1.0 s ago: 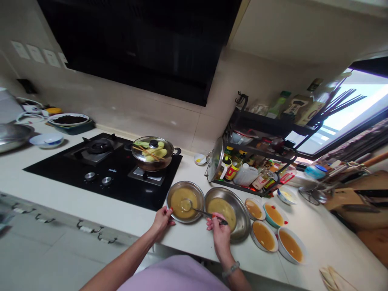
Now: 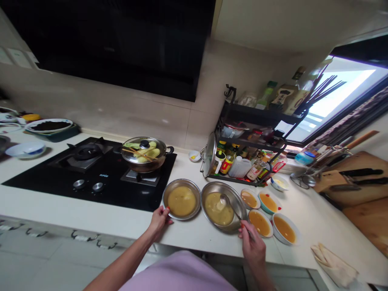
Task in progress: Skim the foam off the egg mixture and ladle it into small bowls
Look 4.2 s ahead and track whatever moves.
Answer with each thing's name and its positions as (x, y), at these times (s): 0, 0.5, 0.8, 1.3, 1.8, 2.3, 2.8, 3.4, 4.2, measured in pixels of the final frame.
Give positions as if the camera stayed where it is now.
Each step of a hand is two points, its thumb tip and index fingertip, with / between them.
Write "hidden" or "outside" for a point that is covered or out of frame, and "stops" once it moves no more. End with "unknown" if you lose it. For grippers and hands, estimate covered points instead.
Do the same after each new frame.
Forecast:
metal ladle with dark handle: (235, 213) (201, 209) (202, 211) (214, 212) (243, 217) (217, 210) (201, 209) (223, 210) (211, 207)
right hand: (243, 227)/(241, 223) (208, 217)/(205, 213) (213, 212)/(213, 211) (228, 217)/(228, 216) (253, 227)/(252, 222) (226, 223)/(222, 217) (211, 212)/(209, 211) (236, 216)/(236, 215) (219, 219)/(214, 213)

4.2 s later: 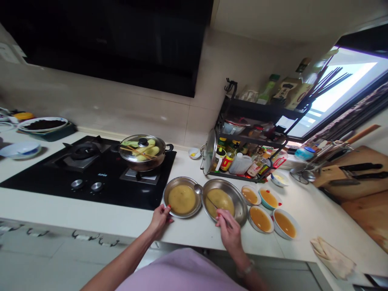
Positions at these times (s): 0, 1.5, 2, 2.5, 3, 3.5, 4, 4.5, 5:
metal ladle with dark handle: (213, 205) (239, 211) (210, 206) (204, 205) (214, 207) (243, 212) (230, 205) (211, 205) (219, 208)
left hand: (173, 204)/(167, 211) (173, 205)/(167, 211) (173, 205)/(167, 210) (172, 205)/(168, 208) (172, 204)/(167, 208) (168, 203)/(165, 206) (174, 203)/(171, 204) (172, 204)/(169, 207) (170, 205)/(167, 208)
right hand: (221, 217)/(216, 211) (249, 221)/(248, 217) (218, 217)/(213, 212) (214, 208)/(212, 207) (227, 211)/(227, 209) (255, 218)/(254, 217) (239, 222)/(234, 215) (222, 210)/(219, 208) (234, 212)/(233, 211)

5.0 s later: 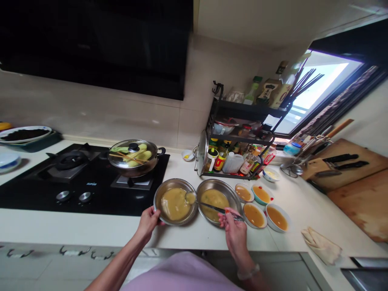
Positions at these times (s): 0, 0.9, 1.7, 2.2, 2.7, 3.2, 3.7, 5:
metal ladle with dark handle: (213, 208) (217, 208) (208, 209) (230, 207) (224, 209) (204, 212) (220, 209) (209, 216)
right hand: (227, 210)/(226, 209) (227, 222)/(223, 215) (219, 213)/(218, 211) (242, 212)/(242, 211) (232, 226)/(226, 219) (218, 217)/(215, 215) (234, 214)/(233, 212) (222, 220)/(220, 216)

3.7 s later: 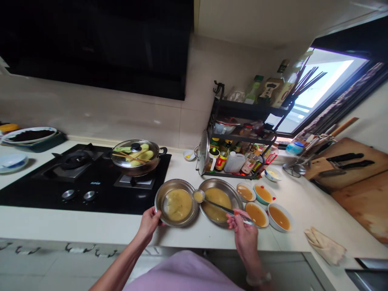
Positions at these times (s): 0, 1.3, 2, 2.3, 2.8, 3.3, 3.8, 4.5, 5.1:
metal ladle with dark handle: (221, 208) (210, 215) (236, 212) (232, 209) (205, 213) (213, 209) (238, 208) (220, 208) (212, 212)
right hand: (235, 213)/(235, 211) (223, 218)/(221, 215) (246, 219)/(245, 215) (238, 227)/(234, 221) (215, 221)/(210, 217) (226, 214)/(225, 212) (250, 213)/(250, 212) (230, 221)/(226, 215) (224, 217)/(222, 214)

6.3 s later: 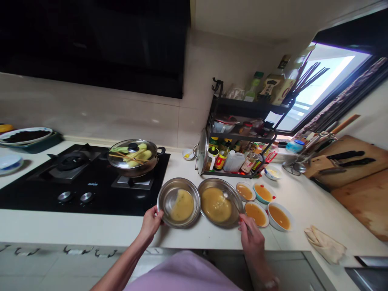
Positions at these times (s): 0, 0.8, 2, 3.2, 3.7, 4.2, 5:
metal ladle with dark handle: (238, 211) (210, 209) (210, 207) (235, 211) (235, 209) (214, 209) (223, 208)
right hand: (242, 222)/(239, 217) (224, 213)/(222, 212) (219, 220)/(214, 215) (246, 218)/(244, 215) (244, 220)/(241, 214) (224, 220)/(220, 215) (237, 212)/(236, 211)

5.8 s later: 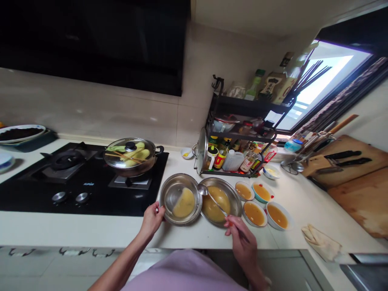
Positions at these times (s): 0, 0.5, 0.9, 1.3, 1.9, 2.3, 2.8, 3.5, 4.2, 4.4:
metal ladle with dark handle: (221, 209) (211, 212) (218, 213) (238, 210) (225, 210) (208, 214) (214, 212) (237, 211) (242, 216) (241, 217)
right hand: (231, 226)/(227, 219) (225, 218)/(223, 215) (233, 218)/(231, 215) (250, 217)/(250, 215) (235, 225)/(230, 218) (219, 223)/(216, 218) (228, 218)/(227, 215) (251, 218)/(251, 217) (246, 230)/(245, 224) (250, 234)/(247, 226)

